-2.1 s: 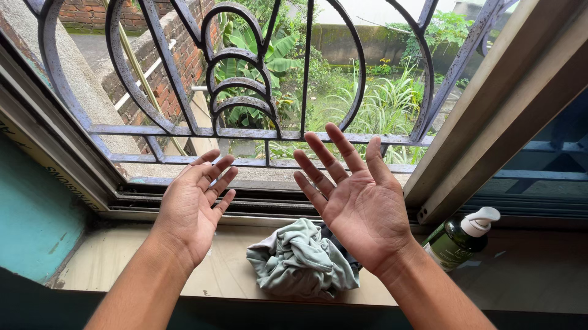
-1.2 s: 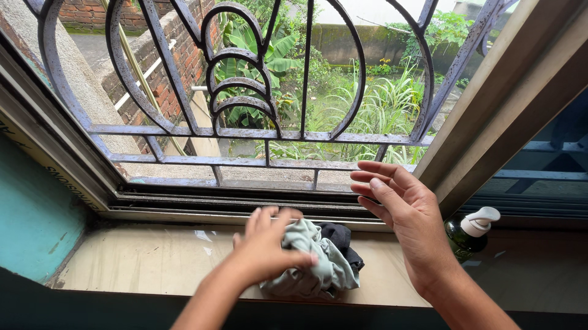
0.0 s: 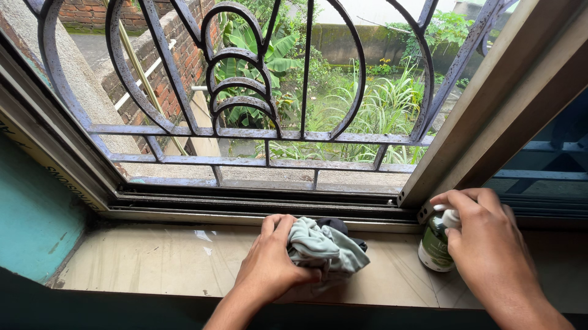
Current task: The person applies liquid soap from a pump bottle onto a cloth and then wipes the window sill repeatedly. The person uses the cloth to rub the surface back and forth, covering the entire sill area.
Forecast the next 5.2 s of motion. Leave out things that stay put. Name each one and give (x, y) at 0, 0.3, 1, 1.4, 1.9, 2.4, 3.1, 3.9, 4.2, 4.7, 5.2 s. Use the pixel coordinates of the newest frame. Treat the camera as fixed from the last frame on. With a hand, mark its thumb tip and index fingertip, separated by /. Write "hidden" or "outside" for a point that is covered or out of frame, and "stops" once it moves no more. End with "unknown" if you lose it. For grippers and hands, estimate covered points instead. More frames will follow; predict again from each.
pale green, white and black cloth: (320, 251) (298, 238) (217, 237) (235, 238) (257, 235) (205, 264) (229, 232) (232, 252) (238, 245) (251, 232) (250, 229)
green pump soap bottle: (438, 242) (426, 241) (329, 241) (332, 238) (334, 239) (334, 239) (334, 239) (334, 239) (334, 239) (325, 248) (316, 231)
left hand: (317, 280)/(296, 225) (298, 236)/(283, 215) (182, 219)/(235, 207) (198, 222)/(250, 219) (237, 201)/(272, 231) (180, 226)/(232, 255) (168, 195)/(211, 195) (165, 224)/(204, 202) (201, 216)/(234, 209) (212, 197)/(246, 200) (213, 197)/(243, 201)
right hand: (450, 231)/(437, 206) (428, 227)/(426, 205) (328, 236)/(318, 198) (319, 250)/(324, 178) (271, 213)/(270, 151) (186, 246)/(196, 215) (249, 189)/(251, 206) (265, 191)/(256, 216) (268, 190)/(268, 185) (320, 224)/(332, 186) (305, 211)/(326, 192)

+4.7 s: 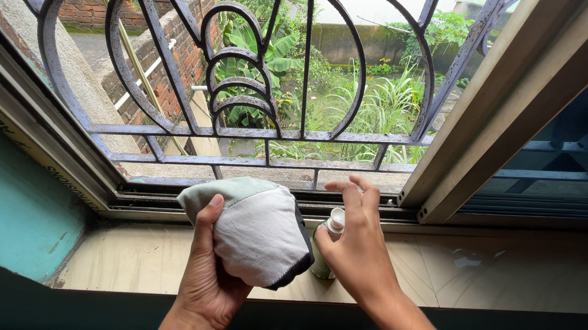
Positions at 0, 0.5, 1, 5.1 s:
pale green, white and black cloth: (253, 231) (252, 229) (246, 219) (252, 220)
green pump soap bottle: (326, 248) (317, 231) stops
left hand: (213, 196)/(247, 200) (214, 195)/(244, 200) (216, 190)/(242, 191) (229, 190)/(255, 192)
right hand: (321, 224)/(334, 185) (306, 210)/(328, 192) (310, 240)/(341, 190) outside

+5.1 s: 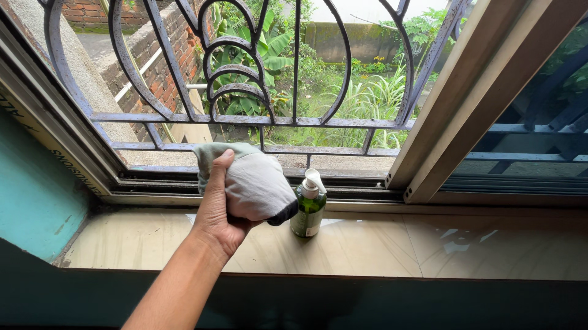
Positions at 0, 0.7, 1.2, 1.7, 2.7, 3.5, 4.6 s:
pale green, white and black cloth: (248, 183) (238, 207) (249, 210) (239, 236) (249, 262) (289, 240) (299, 243)
green pump soap bottle: (308, 209) (308, 209) (308, 209) (323, 232) (312, 289) (361, 284) (371, 304)
left hand: (228, 153)/(251, 161) (216, 177)/(238, 181) (229, 181)/(248, 186) (180, 206)/(232, 207) (211, 220)/(249, 228) (288, 227)/(288, 221) (290, 220)/(299, 230)
right hand: (446, 318)/(448, 292) (330, 246)/(372, 163) (310, 229)/(323, 185) (302, 224)/(322, 173) (286, 306)/(282, 212) (334, 275)/(337, 192) (346, 298)/(340, 225)

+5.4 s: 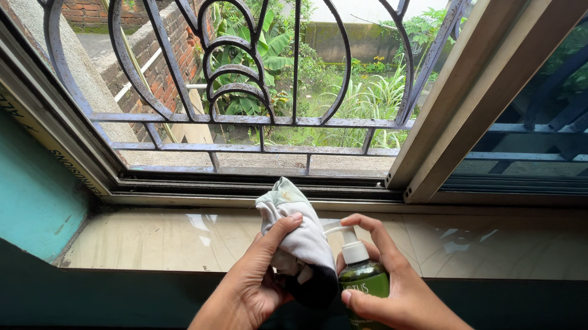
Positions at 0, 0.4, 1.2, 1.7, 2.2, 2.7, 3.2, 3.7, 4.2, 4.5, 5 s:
pale green, white and black cloth: (300, 243) (294, 243) (271, 238) (271, 236) (272, 238) (296, 241) (294, 243) (298, 224) (309, 224) (353, 226) (314, 255)
green pump soap bottle: (366, 289) (373, 286) (354, 278) (354, 284) (452, 215) stops
left hand: (294, 219)/(295, 223) (287, 217)/(288, 225) (262, 214)/(273, 227) (258, 215)/(268, 231) (259, 216)/(267, 228) (286, 217)/(292, 232) (284, 219)/(287, 230) (288, 217)/(285, 223) (244, 225)/(252, 224) (205, 239)/(192, 221) (232, 259)/(196, 218)
right hand: (347, 298)/(346, 223) (349, 277)/(350, 214) (327, 267)/(317, 206) (325, 266)/(327, 209) (437, 205)/(514, 168) (427, 210)/(491, 176) (427, 214)/(504, 177) (294, 278)/(302, 213) (282, 270)/(275, 214) (329, 259)/(325, 212) (313, 306)/(292, 253)

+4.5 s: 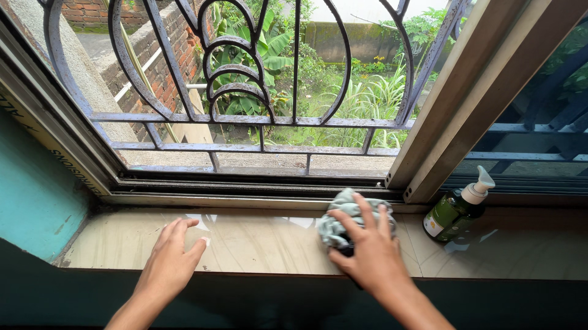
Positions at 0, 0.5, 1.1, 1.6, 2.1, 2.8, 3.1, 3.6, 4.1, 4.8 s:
pale green, white and black cloth: (355, 225) (316, 254) (307, 252) (303, 234) (347, 250) (335, 238) (290, 234) (288, 235) (307, 233) (325, 232)
left hand: (207, 238)/(194, 220) (233, 257)/(198, 217) stops
right hand: (330, 258)/(327, 211) (314, 305)/(294, 251) (307, 301)/(282, 255) (289, 275)/(276, 236) (344, 292)/(320, 250) (336, 279)/(309, 240) (287, 277)/(267, 240) (283, 279)/(265, 240) (296, 270)/(282, 234) (309, 263)/(298, 226)

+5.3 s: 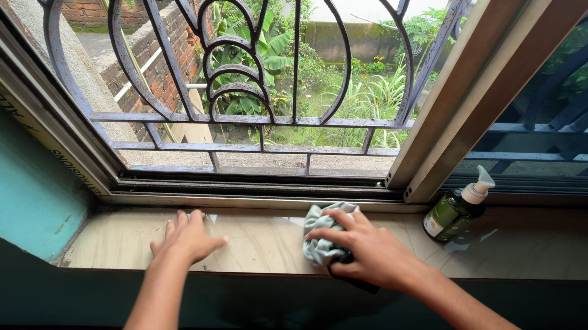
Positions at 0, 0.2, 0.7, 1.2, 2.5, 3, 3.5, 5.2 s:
pale green, white and black cloth: (331, 238) (327, 224) (300, 205) (298, 236) (224, 222) (204, 233) (194, 236) (197, 229)
left hand: (228, 238)/(202, 211) (233, 209)/(214, 193) (248, 226)/(232, 187) (237, 231)/(233, 187) (232, 250)/(230, 206) (216, 259)/(209, 213) (204, 255)/(190, 213) (208, 249)/(197, 209)
right hand: (334, 271)/(307, 236) (324, 246)/(306, 210) (288, 247)/(272, 208) (304, 275)/(275, 246) (516, 253)/(514, 236) unknown

